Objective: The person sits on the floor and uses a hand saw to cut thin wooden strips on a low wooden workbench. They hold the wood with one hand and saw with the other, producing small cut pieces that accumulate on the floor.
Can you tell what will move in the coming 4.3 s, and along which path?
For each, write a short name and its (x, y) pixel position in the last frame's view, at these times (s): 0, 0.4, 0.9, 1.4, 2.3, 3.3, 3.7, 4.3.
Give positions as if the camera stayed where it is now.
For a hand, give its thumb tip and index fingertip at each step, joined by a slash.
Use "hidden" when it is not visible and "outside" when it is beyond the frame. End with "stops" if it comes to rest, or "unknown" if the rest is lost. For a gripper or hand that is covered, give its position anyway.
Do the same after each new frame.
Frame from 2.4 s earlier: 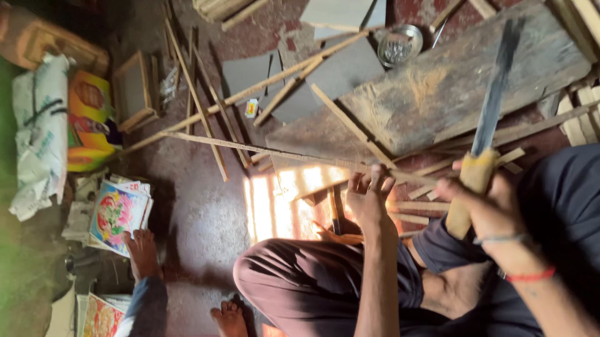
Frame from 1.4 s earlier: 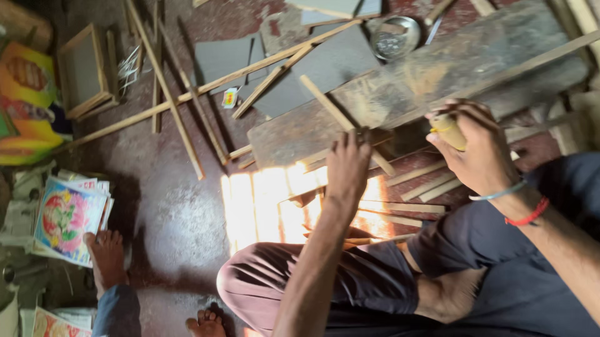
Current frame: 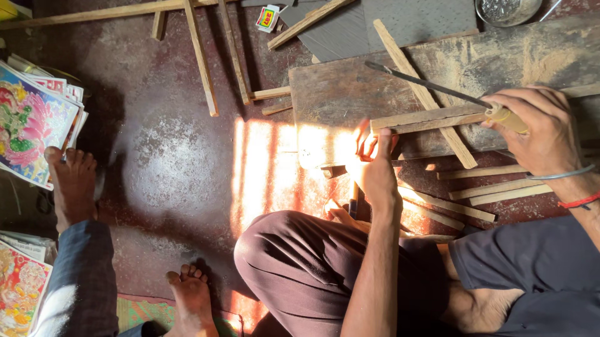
hand saw with wooden handle: (459, 96) (459, 98) (464, 100) (495, 94) (444, 76) (476, 69) (471, 65) (488, 74)
long thin wooden strip: (567, 93) (571, 93) (571, 96) (540, 104) (577, 110) (526, 87) (528, 80) (536, 88)
short wooden measuring piece: (427, 117) (427, 118) (430, 119) (437, 113) (408, 119) (413, 107) (412, 105) (415, 109)
left hand: (385, 132)/(366, 121) (386, 130)/(371, 118) (390, 131)/(374, 118) (400, 131)/(378, 111) (436, 124)/(453, 102) (454, 107)/(453, 89) (455, 104)/(454, 90) (460, 106)/(462, 91)
right hand: (490, 124)/(488, 99) (495, 122)/(494, 103) (493, 123)/(496, 102) (509, 122)/(501, 97) (480, 118)/(486, 106) (481, 101)/(488, 85) (484, 95)/(493, 83) (490, 102)/(503, 91)

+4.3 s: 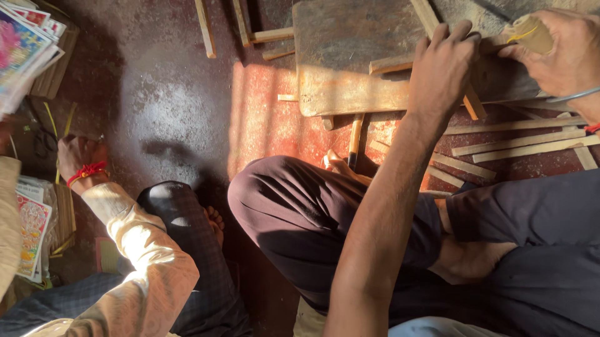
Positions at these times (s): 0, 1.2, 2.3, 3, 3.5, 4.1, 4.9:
hand saw with wooden handle: (506, 19) (521, 23) (491, 37) outside (516, 79) (510, 61) (517, 94)
long thin wooden strip: (558, 34) (573, 29) outside outside outside outside outside
short wooden measuring piece: (422, 60) (440, 51) (427, 73) (405, 77) (410, 72) (412, 71) hidden
left hand: (471, 55)/(475, 39) (366, 77)/(361, 63) (466, 77)/(473, 58) (453, 74)/(463, 56) (460, 62)/(468, 54) (465, 61)/(474, 54) (457, 64)/(466, 43)
right hand: (504, 52)/(520, 39) (506, 51)/(530, 38) (523, 65)/(520, 39) (571, 78)/(599, 45) (531, 119)/(513, 103) (522, 111)/(509, 99) (546, 71)/(517, 89)

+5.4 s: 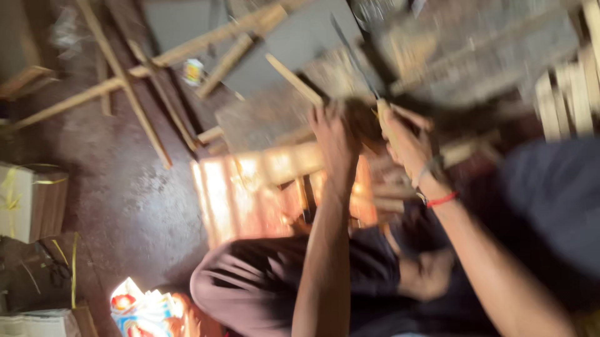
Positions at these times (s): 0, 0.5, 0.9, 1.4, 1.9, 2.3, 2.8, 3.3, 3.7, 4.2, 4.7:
hand saw with wooden handle: (373, 92) (394, 141) (378, 109) (387, 128) (369, 91) (403, 138) (409, 150) (401, 159) (393, 167) (385, 161) (376, 149)
long thin wooden strip: (441, 66) (450, 80) (445, 75) (449, 67) (441, 65) (477, 87) (477, 87) (477, 87) (477, 87) (445, 88) (416, 83)
short wooden measuring piece: hidden hidden hidden hidden hidden (288, 141) (263, 155) stops
pale flat wooden stick: (317, 100) (317, 100) (317, 100) (317, 100) (317, 100) (317, 100) (317, 100) (336, 120) (332, 142) (302, 122) (302, 122)
left hand: (351, 133)/(352, 117) (345, 121)/(339, 96) (338, 123)/(339, 104) (342, 132)/(346, 107) (339, 126)/(340, 106) (327, 113)/(331, 107) (340, 151)/(328, 147) (347, 174)/(336, 173) (359, 179)/(344, 179) (351, 134)/(348, 125) (342, 128)/(338, 125)
right hand: (392, 128)/(384, 128) (397, 131)/(401, 137) (394, 120)/(378, 128) (396, 144)/(399, 153) (394, 132)/(394, 133) (425, 168)/(429, 173) (428, 173)/(430, 178) (422, 185)/(423, 186) (411, 190)/(414, 194) (401, 190)/(402, 188) (393, 182)/(397, 188)

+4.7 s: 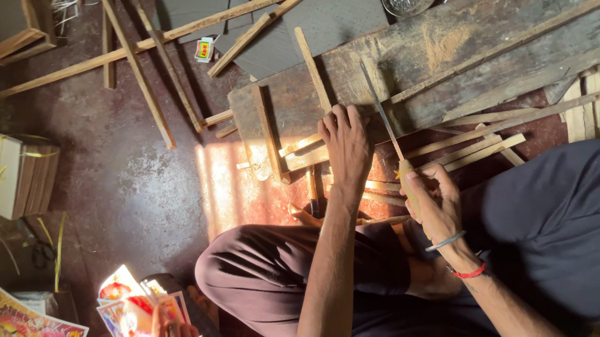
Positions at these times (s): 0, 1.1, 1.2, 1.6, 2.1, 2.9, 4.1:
hand saw with wooden handle: (395, 143) (402, 160) (393, 133) (371, 96) (412, 167) (373, 104) (386, 126)
long thin wooden strip: (445, 75) (471, 86) (470, 91) (438, 67) (472, 86) (433, 69) (468, 69)
left hand: (360, 120)/(356, 118) (347, 137)/(353, 106) (346, 138)/(352, 110) (350, 134)/(345, 108) (347, 129)/(352, 103) (347, 135)/(348, 120) (353, 139)/(348, 112)
right hand: (410, 178)/(413, 185) (409, 142)/(413, 153) (402, 147)/(408, 154) (398, 143)/(401, 149) (418, 155)/(414, 164) (392, 147)/(398, 163) (400, 150)/(394, 156)

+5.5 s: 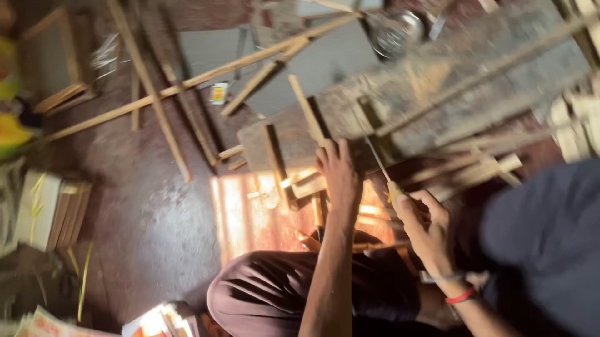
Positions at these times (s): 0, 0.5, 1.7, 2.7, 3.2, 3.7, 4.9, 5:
hand saw with wooden handle: (386, 176) (353, 121) (356, 135) (360, 143) (365, 150) (356, 137) (377, 172) (356, 125)
long thin wooden strip: (445, 96) (415, 80) (431, 99) (429, 97) (422, 86) (424, 101) (429, 104) (423, 89)
left hand: (337, 148)/(340, 127) (342, 159)/(335, 137) (336, 161)/(337, 137) (331, 157)/(337, 131) (339, 153)/(334, 127) (336, 157)/(334, 132) (346, 155)/(335, 132) (340, 158)/(338, 135)
right hand: (386, 163)/(384, 165) (377, 164)/(376, 166) (363, 149)/(367, 162) (370, 160)/(373, 175) (380, 183)/(380, 182) (370, 157)/(373, 159) (379, 166)/(380, 174) (375, 158)/(378, 165)

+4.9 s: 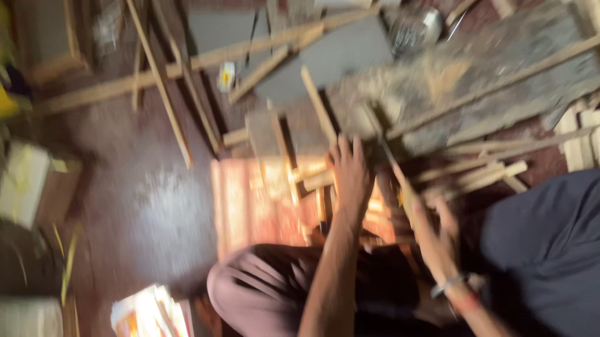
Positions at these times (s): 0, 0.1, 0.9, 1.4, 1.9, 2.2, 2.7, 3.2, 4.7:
hand saw with wooden handle: (396, 168) (379, 119) (377, 132) (386, 134) (394, 130) (384, 121) (382, 145) (387, 136) (470, 173)
long thin wooden strip: (455, 103) (448, 87) (439, 91) (451, 100) (452, 85) (448, 90) (447, 103) (449, 99) (527, 80)
left hand: (362, 149)/(354, 125) (354, 152)/(355, 129) (365, 150)/(352, 129) (362, 137)/(354, 123) (350, 153)/(347, 124) (361, 149)/(354, 134) (339, 147)/(345, 124) (360, 148)/(356, 123) (342, 156)/(341, 155)
right hand: (399, 162)/(398, 171) (397, 153)/(398, 161) (396, 168)/(396, 176) (397, 155)/(398, 163) (410, 161)/(406, 158) (398, 161)/(398, 171) (389, 158)/(388, 171) (407, 181)/(406, 184) (489, 223)/(480, 220)

